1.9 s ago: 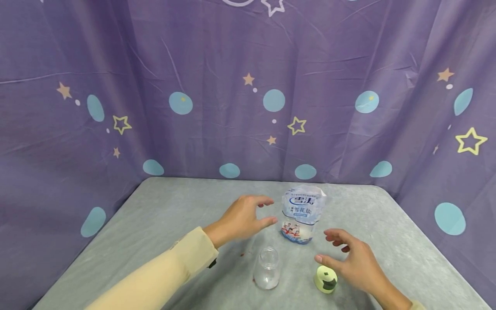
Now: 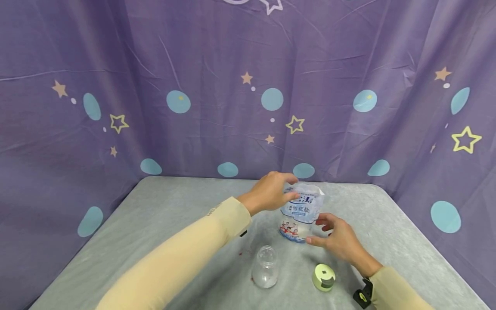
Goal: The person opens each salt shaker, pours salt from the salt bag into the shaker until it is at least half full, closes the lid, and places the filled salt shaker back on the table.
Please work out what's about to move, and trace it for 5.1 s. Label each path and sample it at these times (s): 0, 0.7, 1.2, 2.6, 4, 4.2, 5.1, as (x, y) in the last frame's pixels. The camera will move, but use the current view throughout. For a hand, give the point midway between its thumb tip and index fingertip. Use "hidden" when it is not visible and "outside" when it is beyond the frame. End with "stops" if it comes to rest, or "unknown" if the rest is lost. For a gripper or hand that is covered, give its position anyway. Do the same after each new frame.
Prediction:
left hand: (294, 189) (296, 192) (296, 196) (273, 188) (264, 205) (262, 210) (262, 224)
right hand: (305, 228) (298, 233) (295, 236) (311, 236) (322, 230) (325, 226) (330, 221)

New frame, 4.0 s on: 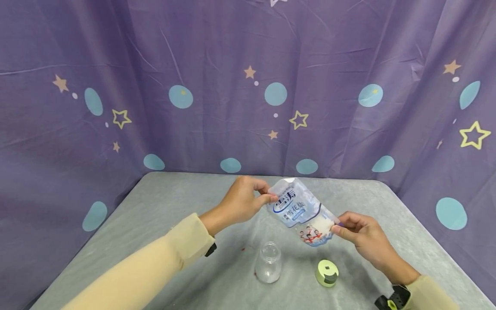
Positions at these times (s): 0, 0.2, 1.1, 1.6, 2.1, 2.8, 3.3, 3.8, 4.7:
blue and white salt bag: (301, 212) (303, 213) (304, 219) (305, 223) (305, 226) (304, 227) (303, 227) stops
left hand: (268, 202) (266, 206) (265, 221) (264, 227) (263, 232) (259, 237) (260, 238) stops
right hand: (326, 227) (329, 223) (334, 218) (337, 218) (338, 219) (336, 216) (334, 214) (331, 211) (327, 208)

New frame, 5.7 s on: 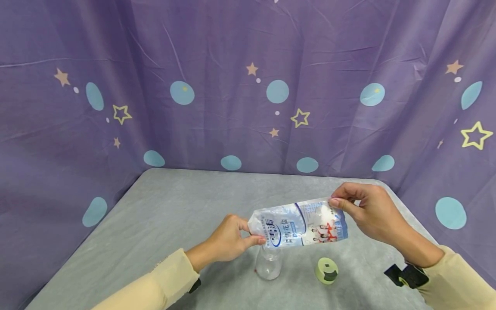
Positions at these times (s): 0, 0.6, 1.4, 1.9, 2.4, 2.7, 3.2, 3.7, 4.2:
right hand: (325, 204) (323, 205) (320, 203) (320, 201) (316, 199) (316, 198) (314, 198) stops

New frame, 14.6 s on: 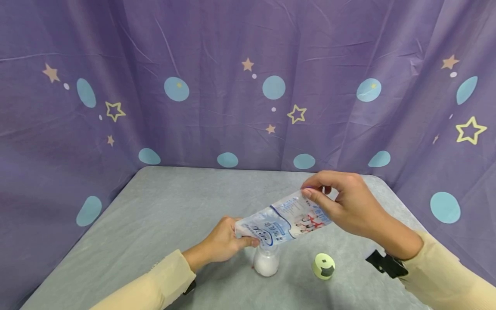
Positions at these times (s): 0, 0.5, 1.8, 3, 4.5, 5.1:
right hand: (298, 194) (300, 204) (304, 225) stops

